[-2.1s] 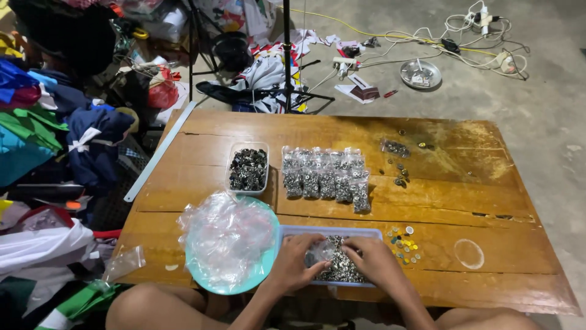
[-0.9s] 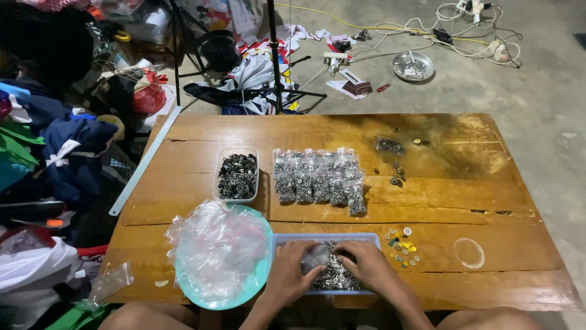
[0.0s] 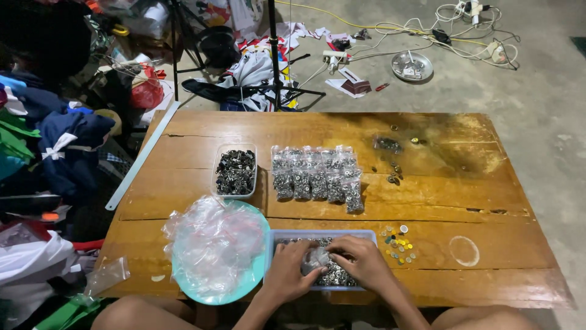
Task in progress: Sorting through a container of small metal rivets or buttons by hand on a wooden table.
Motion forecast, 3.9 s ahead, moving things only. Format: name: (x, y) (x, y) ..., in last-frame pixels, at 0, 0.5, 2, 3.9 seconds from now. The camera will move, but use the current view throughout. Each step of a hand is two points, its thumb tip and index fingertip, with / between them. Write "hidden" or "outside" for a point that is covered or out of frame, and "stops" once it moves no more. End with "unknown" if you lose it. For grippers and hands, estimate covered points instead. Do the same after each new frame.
right hand: (330, 258)/(327, 249) (330, 267)/(326, 257) (322, 267)/(320, 259) (319, 277)/(308, 261)

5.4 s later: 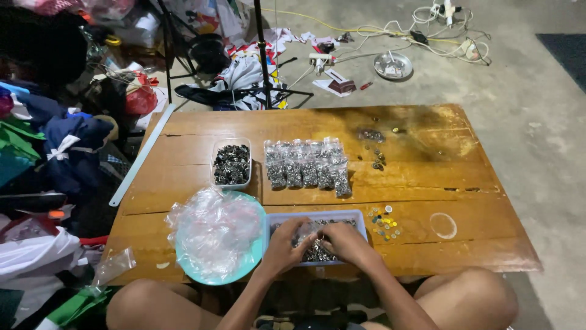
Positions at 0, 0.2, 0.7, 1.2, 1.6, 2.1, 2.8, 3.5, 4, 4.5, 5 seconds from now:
right hand: (323, 244)/(320, 238) (325, 242)/(323, 237) (326, 225)/(325, 219) (320, 226)/(319, 220) (319, 241)/(317, 224) (326, 242)/(323, 242) (326, 243)/(323, 239) (326, 235)/(321, 233) (325, 234)/(322, 232) (322, 216)/(319, 215) (317, 224)/(312, 225)

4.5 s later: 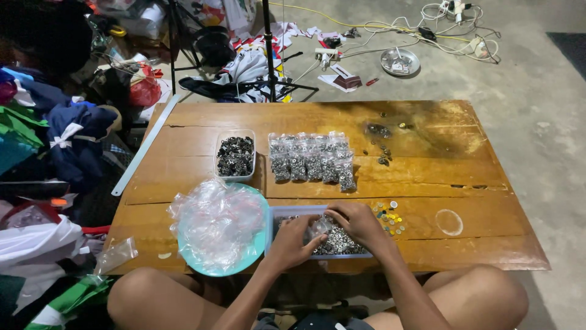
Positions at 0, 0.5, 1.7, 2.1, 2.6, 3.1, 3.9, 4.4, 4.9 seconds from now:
right hand: (327, 211)/(324, 209) (322, 218)/(317, 219) (332, 238)/(329, 232) (334, 224)/(327, 217) (334, 226)/(323, 220) (328, 221)/(324, 215) (332, 240)/(328, 236) (334, 225)/(328, 219) (329, 221)/(323, 214)

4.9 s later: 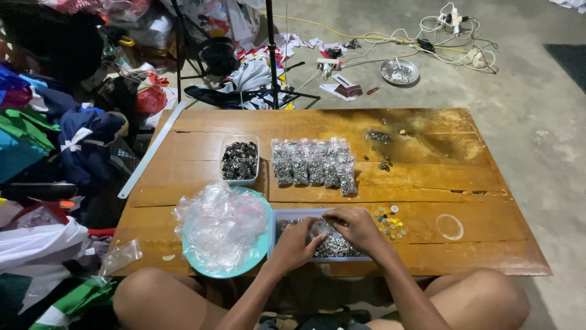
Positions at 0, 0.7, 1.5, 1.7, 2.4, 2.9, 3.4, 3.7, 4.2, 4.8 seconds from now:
right hand: (330, 224)/(324, 217) (326, 228)/(319, 223) (327, 240)/(324, 229) (325, 249)/(320, 241) (332, 234)/(327, 232) (334, 239)/(326, 234) (330, 235)/(325, 231) (336, 224)/(327, 220) (330, 225)/(325, 217) (329, 219)/(325, 215)

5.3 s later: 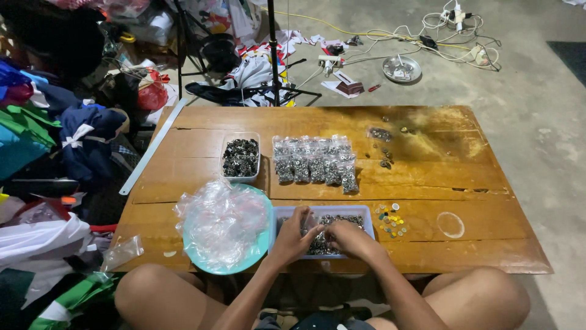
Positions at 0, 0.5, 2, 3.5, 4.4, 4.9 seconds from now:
small clear plastic bag: (309, 223) (312, 223) (321, 228) (317, 225) (320, 226) (308, 219)
left hand: (322, 226)/(312, 211) (323, 226)/(317, 213) (326, 237)/(320, 220) (326, 233)/(318, 218) (327, 239)/(322, 223) (319, 224)/(312, 210)
right hand: (332, 246)/(330, 239) (335, 236)/(330, 232) (331, 219)/(324, 214) (333, 229)/(329, 222) (328, 224)/(318, 216) (319, 232)/(316, 227)

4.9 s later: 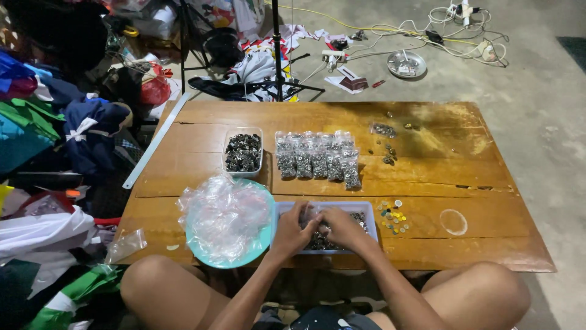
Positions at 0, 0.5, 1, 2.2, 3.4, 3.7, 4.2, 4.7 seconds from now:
small clear plastic bag: (309, 216) (307, 217) (311, 219) (315, 219) (321, 222) (319, 222) (321, 223) (314, 218)
left hand: (321, 221)/(314, 207) (321, 217)/(314, 207) (324, 223)/(315, 208) (324, 227)/(319, 211) (327, 232)/(323, 214) (327, 233)/(323, 214) (327, 233)/(324, 215) (323, 220)/(316, 209)
right hand: (320, 229)/(318, 225) (329, 239)/(325, 235) (336, 234)/(330, 228) (335, 229)/(329, 226) (331, 216)/(324, 208) (326, 219)/(324, 212) (328, 216)/(322, 210) (328, 212)/(324, 205)

